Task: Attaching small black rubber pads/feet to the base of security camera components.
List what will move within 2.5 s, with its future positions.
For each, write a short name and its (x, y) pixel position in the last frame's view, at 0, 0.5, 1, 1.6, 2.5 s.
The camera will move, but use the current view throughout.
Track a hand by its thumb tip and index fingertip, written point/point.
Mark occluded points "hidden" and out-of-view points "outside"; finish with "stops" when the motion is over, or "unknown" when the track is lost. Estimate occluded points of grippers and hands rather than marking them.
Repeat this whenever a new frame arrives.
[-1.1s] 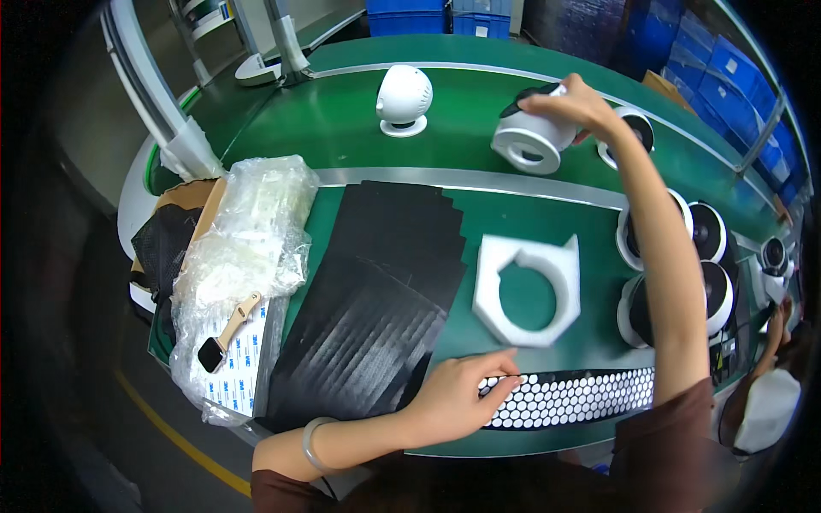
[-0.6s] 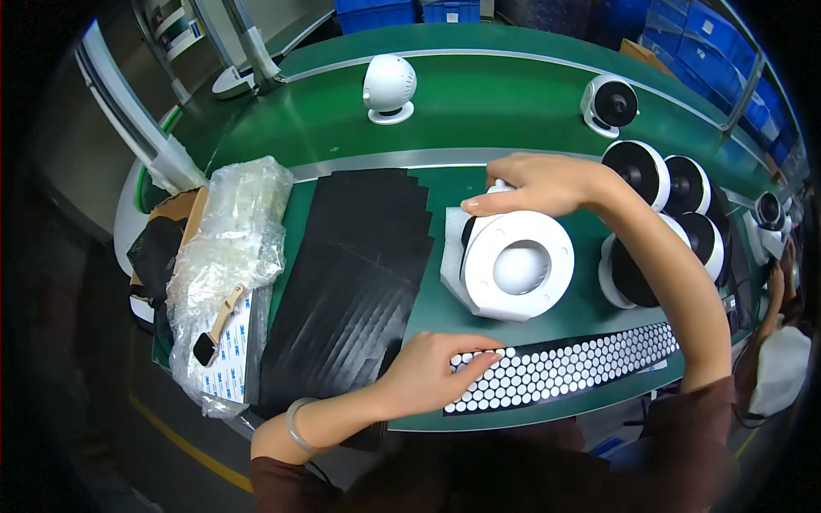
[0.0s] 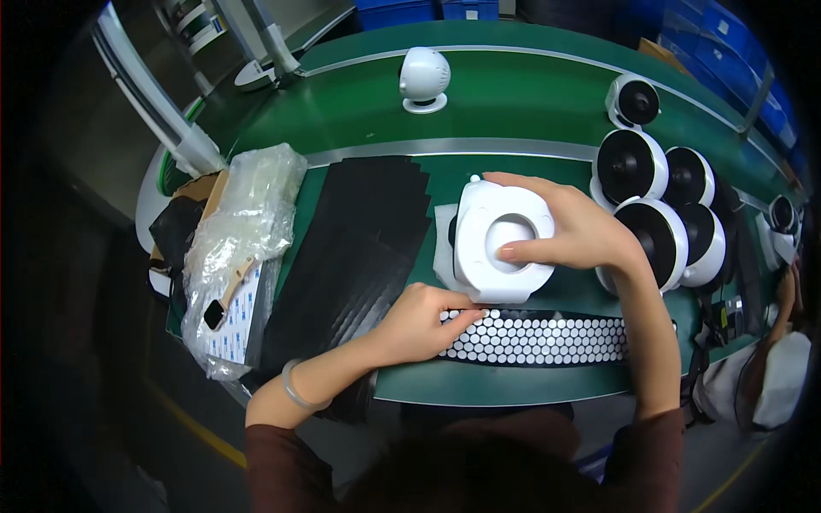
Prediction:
black strip of white round adhesive pads: (545, 340) (550, 353) (569, 353) (564, 359) (543, 362)
left hand: (478, 316)/(480, 310) (485, 347)/(497, 335) (518, 359)/(523, 354) (515, 361)/(516, 362) (505, 359)/(509, 357)
right hand: (501, 261)/(494, 185) (552, 346)/(551, 325) (546, 359)/(541, 336) (545, 357)/(547, 346) (532, 354)/(536, 337)

